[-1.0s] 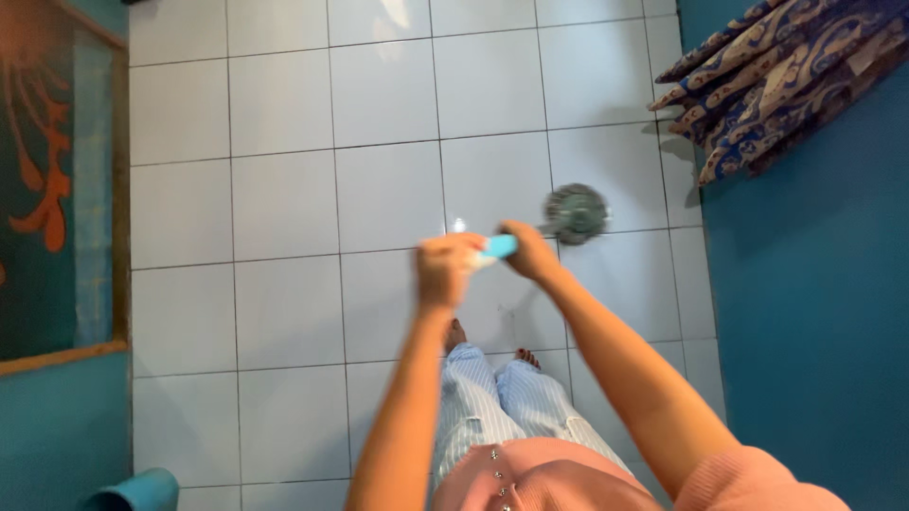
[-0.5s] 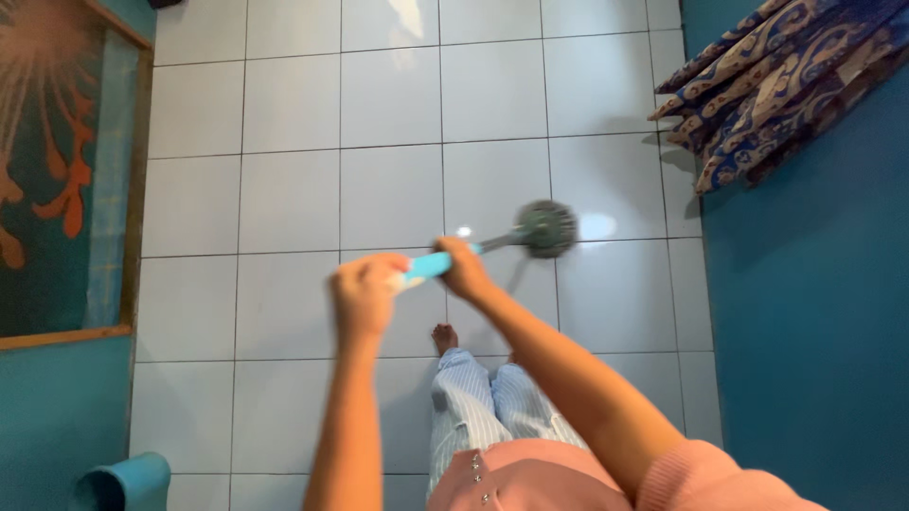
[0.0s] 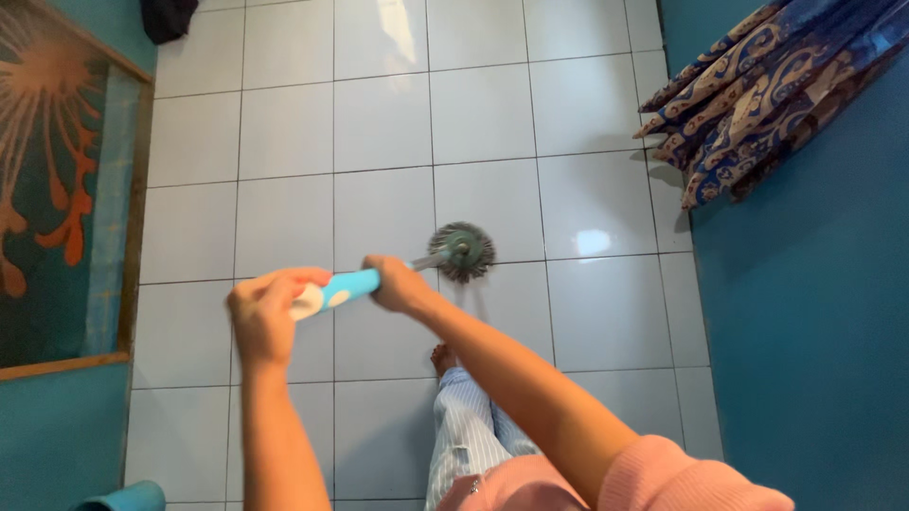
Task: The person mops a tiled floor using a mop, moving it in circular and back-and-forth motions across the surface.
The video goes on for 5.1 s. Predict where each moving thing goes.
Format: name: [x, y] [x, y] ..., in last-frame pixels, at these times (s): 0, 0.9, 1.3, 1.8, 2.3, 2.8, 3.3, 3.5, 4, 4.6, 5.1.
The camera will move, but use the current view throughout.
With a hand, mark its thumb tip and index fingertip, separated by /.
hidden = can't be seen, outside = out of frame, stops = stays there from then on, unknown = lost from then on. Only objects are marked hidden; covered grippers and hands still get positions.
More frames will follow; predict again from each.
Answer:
spin mop with blue handle: [420, 264] [484, 226] [356, 215] [509, 195] [582, 179] [432, 212] [589, 204] [620, 206] [478, 202] [590, 209] [453, 211]
left hand: [289, 285]/[320, 281] [371, 235]/[390, 239] [222, 224]/[250, 229] [415, 225]/[433, 230] [500, 204]/[516, 211] [268, 218]/[294, 219] [498, 215]/[514, 223] [533, 232]/[544, 239] [372, 200]/[393, 211] [505, 226]/[523, 229] [331, 216]/[350, 225]
right hand: [370, 285]/[366, 274] [431, 246]/[433, 239] [312, 249]/[318, 232] [469, 231]/[468, 218] [536, 221]/[538, 206] [354, 252]/[363, 238] [531, 231]/[533, 221] [565, 246]/[565, 232] [419, 232]/[423, 217] [545, 240]/[546, 228] [402, 243]/[406, 231]

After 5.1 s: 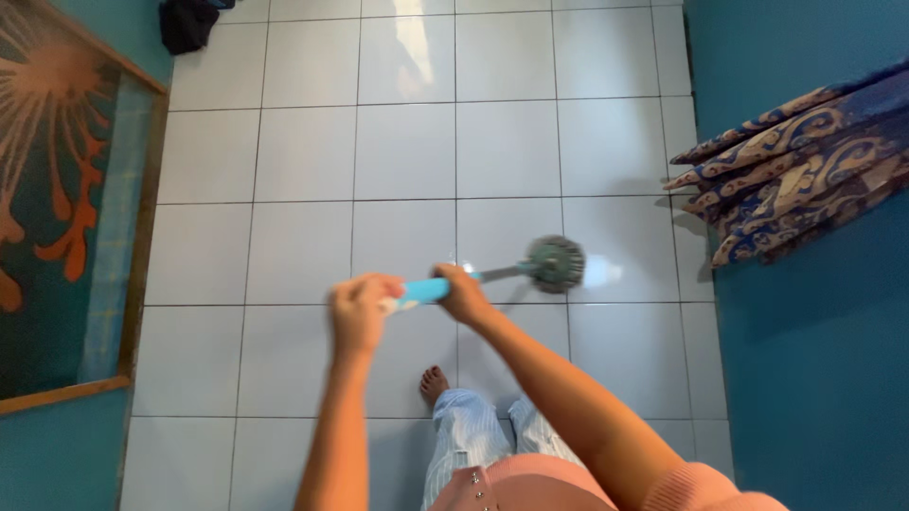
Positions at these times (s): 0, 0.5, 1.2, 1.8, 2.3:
spin mop with blue handle: [491, 274] [439, 303] [477, 298] [435, 291] [475, 280]
left hand: [378, 283]/[396, 292] [345, 299]/[367, 308] [392, 303]/[405, 313] [363, 302]/[383, 307] [390, 305]/[404, 318]
right hand: [432, 295]/[437, 284] [399, 312]/[400, 301] [433, 300]/[436, 293] [402, 304]/[395, 288] [436, 296]/[440, 288]

